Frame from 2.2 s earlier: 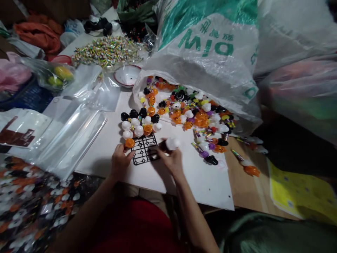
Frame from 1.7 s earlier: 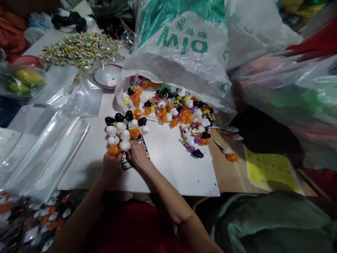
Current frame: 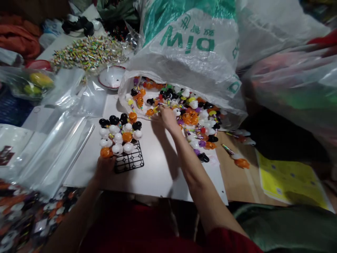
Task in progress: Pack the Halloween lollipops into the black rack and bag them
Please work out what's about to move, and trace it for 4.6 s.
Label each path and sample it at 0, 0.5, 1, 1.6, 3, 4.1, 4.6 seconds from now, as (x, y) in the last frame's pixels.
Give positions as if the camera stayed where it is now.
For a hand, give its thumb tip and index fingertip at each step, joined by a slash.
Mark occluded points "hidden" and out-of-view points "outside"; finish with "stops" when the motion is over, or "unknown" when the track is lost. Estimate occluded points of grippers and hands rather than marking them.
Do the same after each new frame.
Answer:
black lollipop rack: (127, 153) (126, 149) (126, 145) (129, 138) stops
white ghost lollipop: (117, 149) (118, 143) (118, 137) (121, 130) (123, 129) stops
white ghost lollipop: (128, 148) (127, 141) (127, 135) (131, 130) stops
orange pumpkin lollipop: (151, 112) (149, 144) (136, 135) (141, 128) stops
black lollipop: hidden hidden hidden hidden (112, 139) (109, 146) (114, 143)
black lollipop: hidden hidden hidden (153, 113) (138, 144) (124, 140) (124, 140)
white ghost lollipop: hidden hidden hidden hidden hidden (166, 119) (147, 145)
right hand: (158, 118)/(154, 116) (142, 145)/(143, 146) (139, 142)/(137, 140) (155, 115)/(155, 113) (131, 143)/(132, 142) (168, 116)/(166, 115) (138, 147)/(140, 147)

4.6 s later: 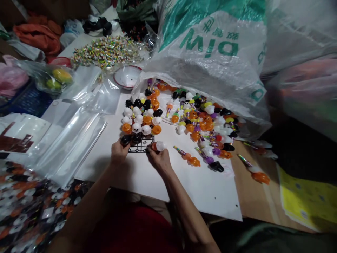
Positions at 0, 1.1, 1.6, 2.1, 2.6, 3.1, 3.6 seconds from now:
black lollipop rack: (142, 138) (140, 138) (138, 142) (138, 142) (137, 133) stops
white ghost lollipop: (136, 128) (136, 129) (131, 133) (132, 133) (132, 123) stops
white ghost lollipop: (146, 130) (146, 131) (141, 136) (142, 135) (141, 124) stops
orange pumpkin lollipop: (156, 129) (156, 133) (151, 136) (152, 136) (151, 125) stops
black lollipop: (125, 141) (124, 140) (118, 145) (120, 144) (120, 133) stops
black lollipop: (136, 138) (134, 140) (129, 145) (131, 144) (131, 133) stops
white ghost lollipop: (159, 146) (146, 141) (140, 146) (142, 145) (142, 134) stops
white ghost lollipop: hidden hidden hidden (156, 147) (152, 135) stops
orange pumpkin lollipop: hidden hidden hidden (176, 139) (176, 139) (182, 138) (119, 151)
orange pumpkin lollipop: hidden hidden hidden (173, 118) (173, 118) (198, 114) (154, 155)
left hand: (130, 141)/(128, 143) (129, 143)/(126, 145) (127, 147)/(125, 145) (128, 147)/(126, 148) (125, 145)/(124, 142) (177, 129)/(182, 129) (133, 152)/(132, 150)
right hand: (149, 146)/(150, 146) (150, 144)/(147, 143) (181, 126)/(179, 127) (152, 151)/(150, 150) (160, 137)/(156, 134) (192, 121)/(191, 120) (147, 155)/(150, 154)

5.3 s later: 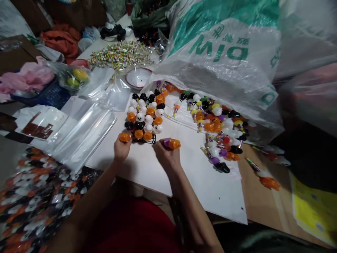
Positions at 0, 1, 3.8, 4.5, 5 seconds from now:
black lollipop rack: (144, 127) (157, 152) (159, 154) stops
white ghost lollipop: (140, 117) (153, 145) (156, 147) stops
white ghost lollipop: (149, 119) (162, 152) (166, 152) stops
orange pumpkin lollipop: (158, 121) (172, 157) (177, 155) stops
black lollipop: (129, 125) (138, 149) (142, 154) stops
black lollipop: (138, 126) (148, 154) (153, 158) stops
white ghost lollipop: (148, 128) (157, 161) (163, 163) stops
white ghost lollipop: (158, 129) (168, 168) (175, 167) stops
orange pumpkin lollipop: (125, 137) (136, 158) (141, 166) stops
orange pumpkin lollipop: (138, 134) (145, 163) (150, 170) stops
orange pumpkin lollipop: (148, 136) (154, 170) (161, 175) stops
orange pumpkin lollipop: (172, 144) (163, 178) (172, 178) stops
left hand: (131, 136)/(128, 136) (135, 160)/(137, 157) unknown
right hand: (154, 142)/(155, 143) (158, 172)/(157, 169) (170, 123)/(173, 109) (270, 79)/(228, 66) unknown

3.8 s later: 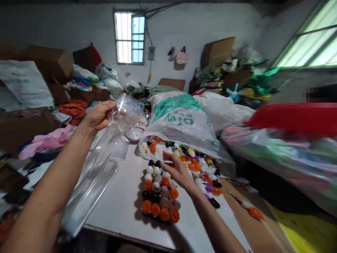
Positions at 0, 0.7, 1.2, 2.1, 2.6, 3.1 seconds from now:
clear plastic bag: hidden (162, 144) (188, 137) (198, 196) (173, 149) (168, 143)
right hand: (164, 163)/(163, 155) (184, 146)/(179, 139) (225, 135)/(225, 148) (203, 171)/(212, 173) (197, 156)/(194, 155) (191, 138)/(190, 142)

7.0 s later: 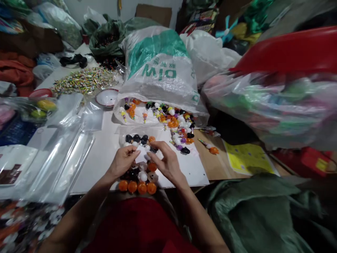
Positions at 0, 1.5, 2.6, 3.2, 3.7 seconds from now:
black lollipop rack: (138, 166) (138, 166) (139, 170) (139, 174) (147, 140)
clear plastic bag: (138, 153) (138, 154) (139, 158) (140, 171) (146, 119)
small paper label: (142, 153) (143, 155) (133, 167) (136, 170) hidden
orange pumpkin lollipop: (123, 186) (123, 186) (123, 194) (123, 200) hidden
orange pumpkin lollipop: (132, 187) (132, 187) (133, 195) (133, 200) hidden
orange pumpkin lollipop: (142, 188) (142, 188) (143, 195) (143, 201) hidden
orange pumpkin lollipop: (152, 188) (152, 188) (152, 196) (152, 203) hidden
left hand: (140, 150)/(140, 153) (122, 153)/(123, 155) (122, 170)/(120, 172) (115, 207)/(110, 213) (90, 48)/(99, 71)
right hand: (153, 151)/(151, 146) (141, 153)/(139, 146) (158, 167)/(157, 169) (156, 201)/(162, 207) (163, 86)/(168, 93)

